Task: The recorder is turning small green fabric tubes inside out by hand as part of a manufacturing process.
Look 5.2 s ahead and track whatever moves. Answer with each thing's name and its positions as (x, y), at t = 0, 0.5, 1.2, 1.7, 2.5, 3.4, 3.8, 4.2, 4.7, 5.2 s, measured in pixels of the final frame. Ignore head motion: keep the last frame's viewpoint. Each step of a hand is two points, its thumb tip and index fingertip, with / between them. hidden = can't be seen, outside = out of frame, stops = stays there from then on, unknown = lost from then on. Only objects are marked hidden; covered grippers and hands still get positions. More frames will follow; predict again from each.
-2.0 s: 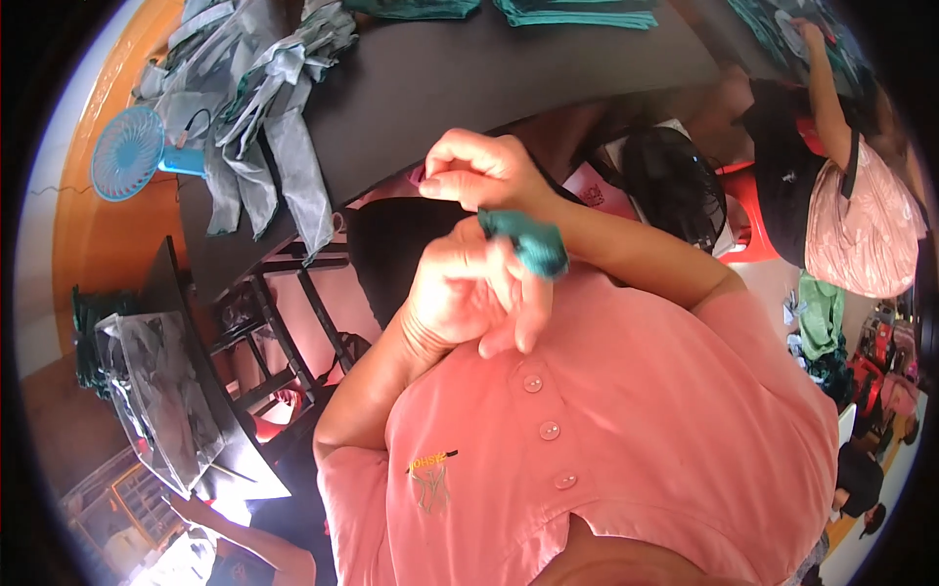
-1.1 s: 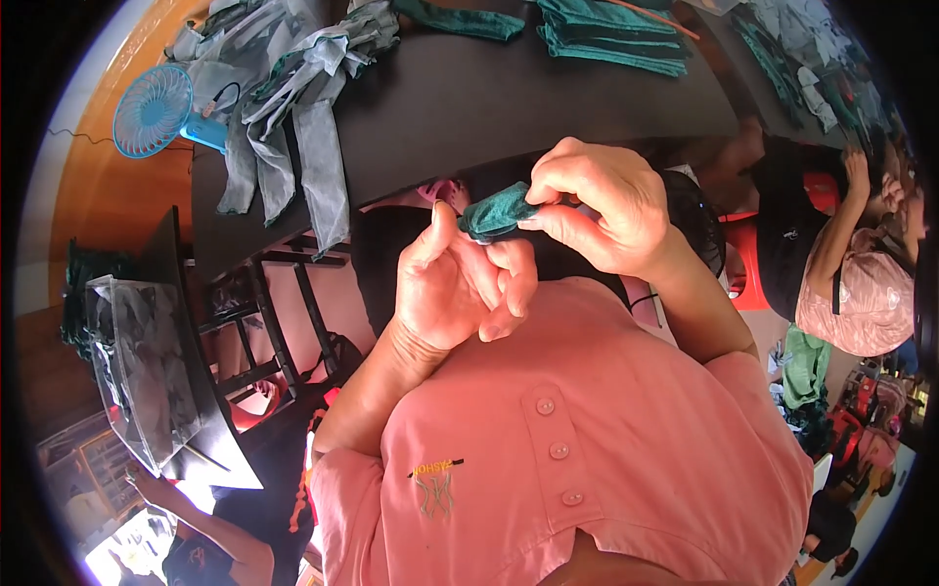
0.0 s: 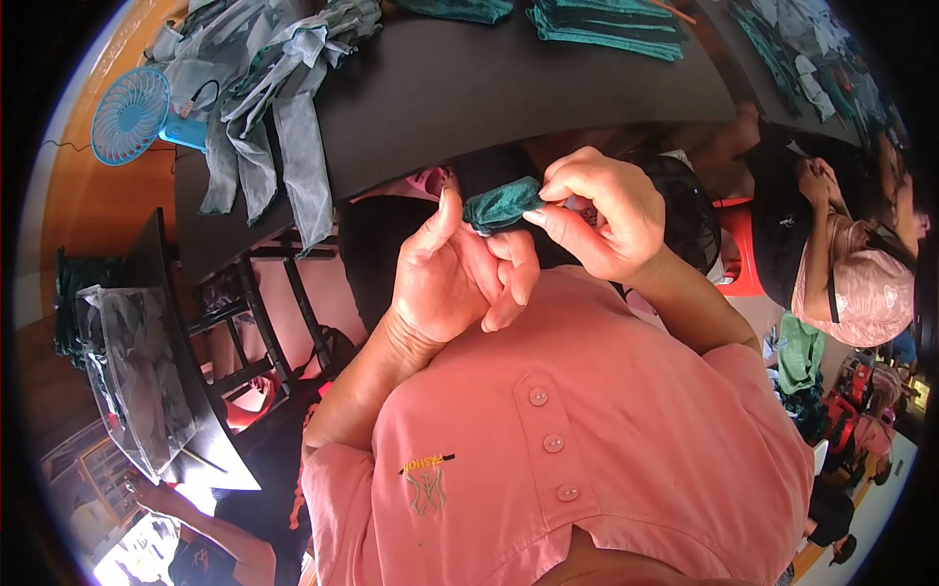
green velvet fabric tube: (502, 204) (525, 254) (552, 218) (564, 196) (578, 124) (495, 116) (489, 118) (506, 148) (492, 146) (484, 156)
left hand: (424, 182)/(517, 281) (437, 211)/(502, 238) (527, 213)/(539, 215) (538, 213)/(543, 193) (524, 164)/(545, 146) (459, 159)/(479, 135) (464, 162)/(478, 125) (475, 162)/(493, 137) (460, 176)/(490, 133) (472, 170)/(493, 145)
right hand: (543, 202)/(554, 191) (574, 290)/(584, 268) (589, 282)/(588, 281) (594, 193)/(577, 191) (589, 127)/(579, 138) (492, 172)/(489, 165) (480, 179)/(482, 184) (492, 198)/(510, 214) (499, 163)/(504, 168) (494, 151)/(504, 157)

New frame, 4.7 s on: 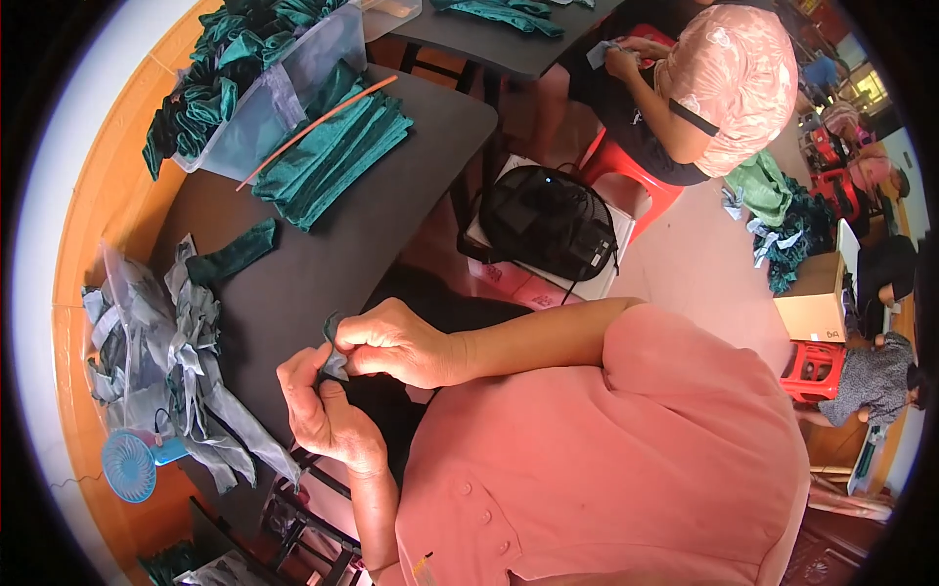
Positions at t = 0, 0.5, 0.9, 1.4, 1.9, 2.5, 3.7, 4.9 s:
green velvet fabric tube: (335, 356) (334, 369) (342, 367) (344, 353) (338, 369) (356, 369) (316, 367) (294, 368)
left hand: (336, 388)/(323, 354) (337, 381)/(330, 362) (354, 370)/(347, 349) (334, 366)/(327, 346) (337, 373)/(324, 341) (351, 370)/(346, 339) (307, 352)/(303, 327) (281, 350)/(284, 317)
right hand: (347, 364)/(355, 361) (337, 359)/(348, 354) (355, 365)/(361, 356) (361, 385)/(373, 370) (347, 355)/(349, 344) (358, 331)/(356, 326) (316, 347)/(318, 324) (284, 331)/(296, 307)

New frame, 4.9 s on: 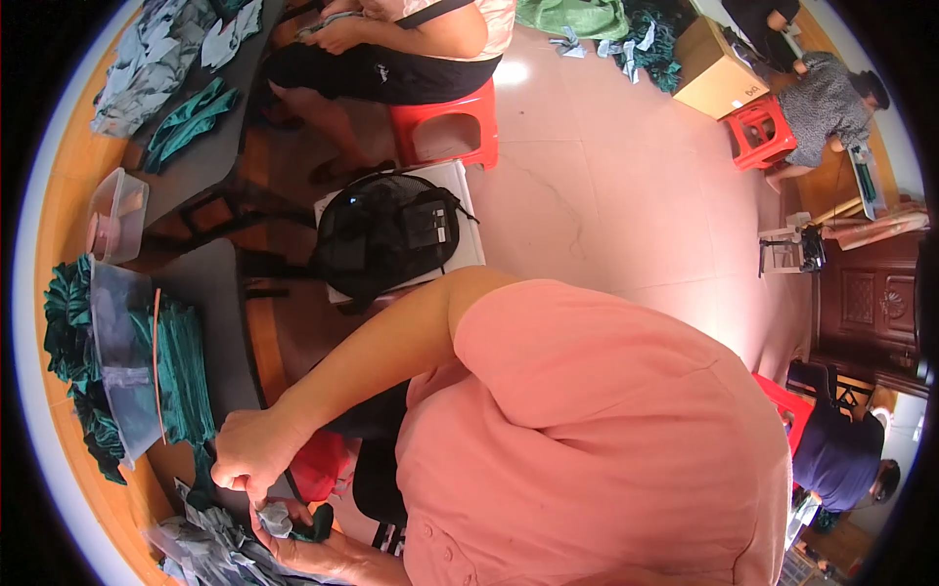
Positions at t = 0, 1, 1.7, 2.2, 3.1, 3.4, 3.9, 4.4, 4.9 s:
green velvet fabric tube: (285, 522) (310, 487) (279, 506) (298, 524) (278, 556) (287, 538) (296, 528) (304, 510) (310, 496)
left hand: (266, 519)/(253, 494) (317, 494)/(302, 492) (282, 503)/(277, 500) (306, 534)/(317, 519) (279, 557)/(337, 539) (283, 544)/(340, 526) (288, 547)/(315, 525) (305, 531)/(303, 507) (361, 494)/(340, 492)
right hand: (260, 505)/(254, 484) (244, 471)/(237, 475) (271, 484)/(261, 499) (265, 507)/(259, 498) (273, 549)/(264, 562) (279, 519)/(269, 526) (271, 495)/(281, 477) (333, 491)/(326, 472) (298, 504)/(290, 493)

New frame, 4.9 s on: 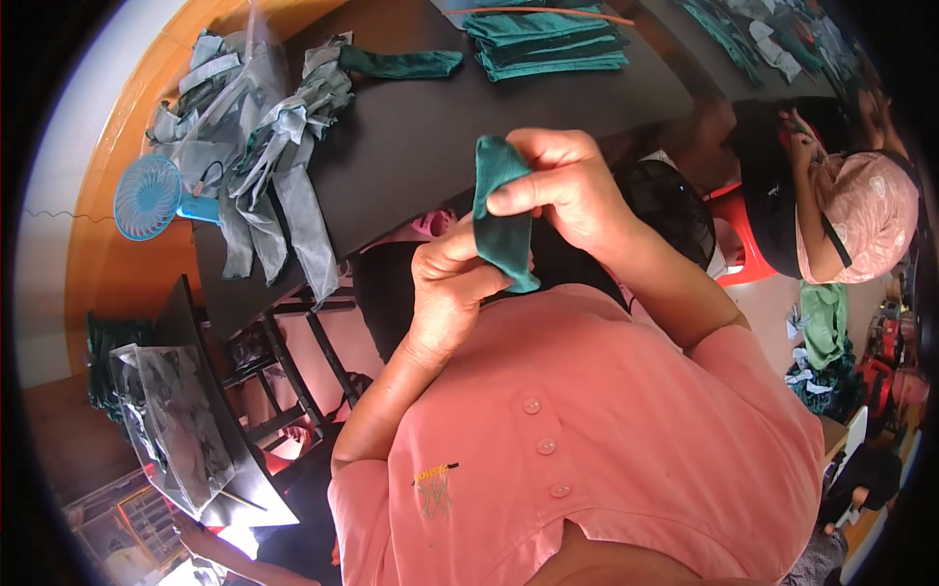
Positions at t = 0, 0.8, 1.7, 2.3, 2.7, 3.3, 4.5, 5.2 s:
green velvet fabric tube: (502, 215) (476, 180) (486, 206) (475, 189) (480, 228) (484, 210) (527, 212) (533, 189)
left hand: (506, 277)/(523, 254) (475, 204)/(472, 200) (470, 201)/(471, 197) (468, 208)/(477, 206) (474, 225)/(485, 227) (453, 221)/(462, 221) (486, 205)/(494, 206) (525, 218)/(525, 201)
right hand: (499, 202)/(506, 189) (506, 198)/(510, 192) (491, 174)/(489, 191) (487, 193)/(498, 198) (479, 209)/(498, 211) (498, 229)/(479, 197) (527, 207)/(529, 195) (537, 163)/(535, 134)

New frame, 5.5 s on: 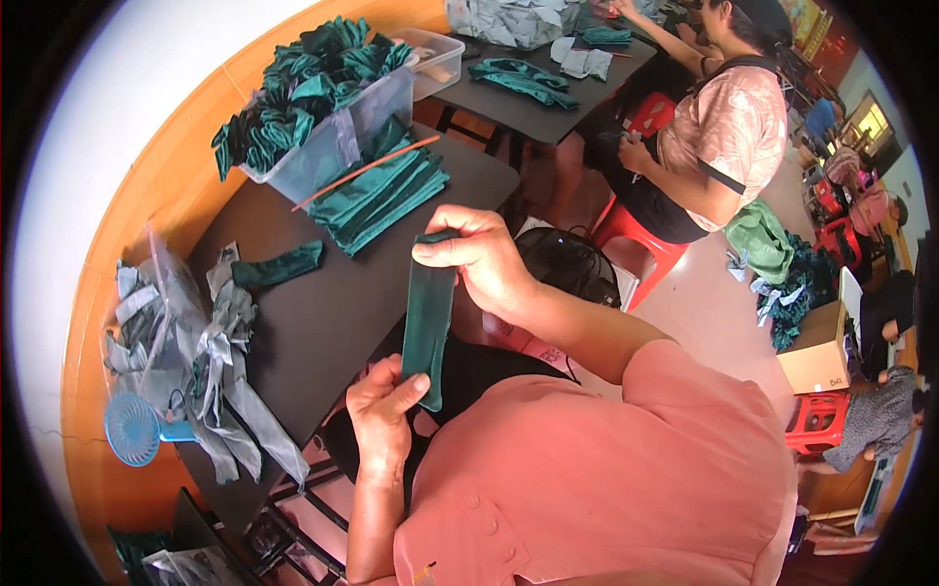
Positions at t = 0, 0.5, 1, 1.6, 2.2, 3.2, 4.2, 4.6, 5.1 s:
green velvet fabric tube: (427, 319) (394, 375) (379, 337) (377, 336) (414, 329) (350, 173) (281, 280) stops
grey inside-out fabric tube: hidden hidden hidden hidden hidden hidden hidden (220, 278) (234, 309)
left hand: (426, 376)/(424, 367) (363, 363)/(379, 371) (345, 339)/(376, 346) (377, 360)/(371, 359) (409, 345)/(404, 322) (295, 200)/(289, 225) (210, 324)/(205, 319) (254, 368)/(241, 360) (230, 388)/(223, 378)
right hand: (420, 251)/(432, 255) (414, 401)/(394, 362) (386, 346)/(391, 343) (385, 334)/(393, 328) (410, 322)/(401, 310) (400, 145)/(398, 143) (344, 315)/(345, 299) (232, 253)/(229, 256) (233, 293)/(221, 304)

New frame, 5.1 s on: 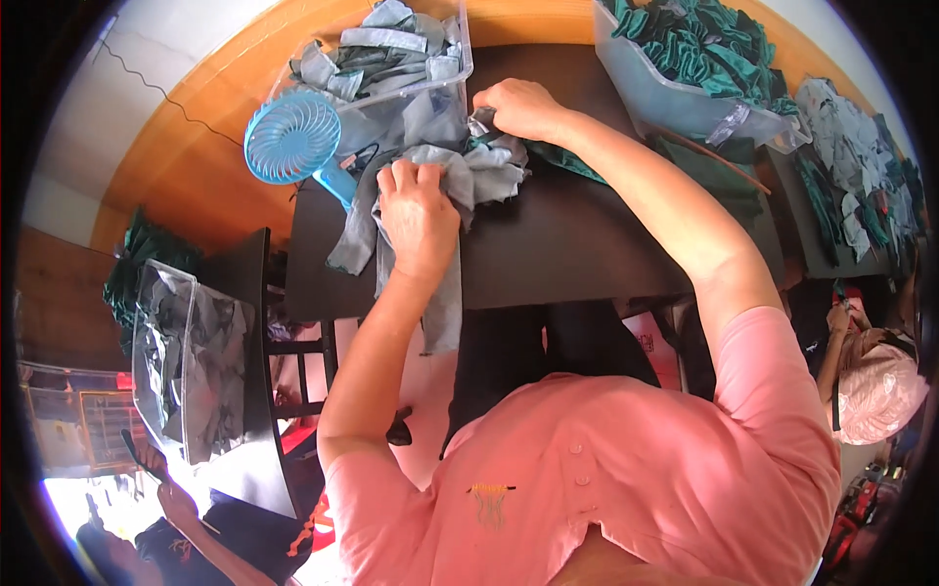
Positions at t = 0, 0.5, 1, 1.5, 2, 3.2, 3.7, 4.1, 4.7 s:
grey inside-out fabric tube: (487, 129) (491, 180) (615, 251) (570, 265) (550, 308) (618, 344) (619, 344) (621, 356) (613, 352)
left hand: (433, 190)/(437, 176) (454, 165)/(457, 159) (601, 245)/(594, 231) (571, 284)/(567, 272) (546, 318)/(543, 308) (606, 335)/(609, 334) (617, 326)/(615, 325) (629, 360)/(614, 351) (614, 357)/(604, 352)
right hand: (503, 117)/(476, 114) (504, 180)/(466, 142) (627, 220)/(622, 227) (592, 276)/(581, 283) (564, 313)/(555, 321) (631, 344)/(625, 351) (626, 347)/(625, 353) (633, 358)/(630, 363) (626, 353)/(623, 358)

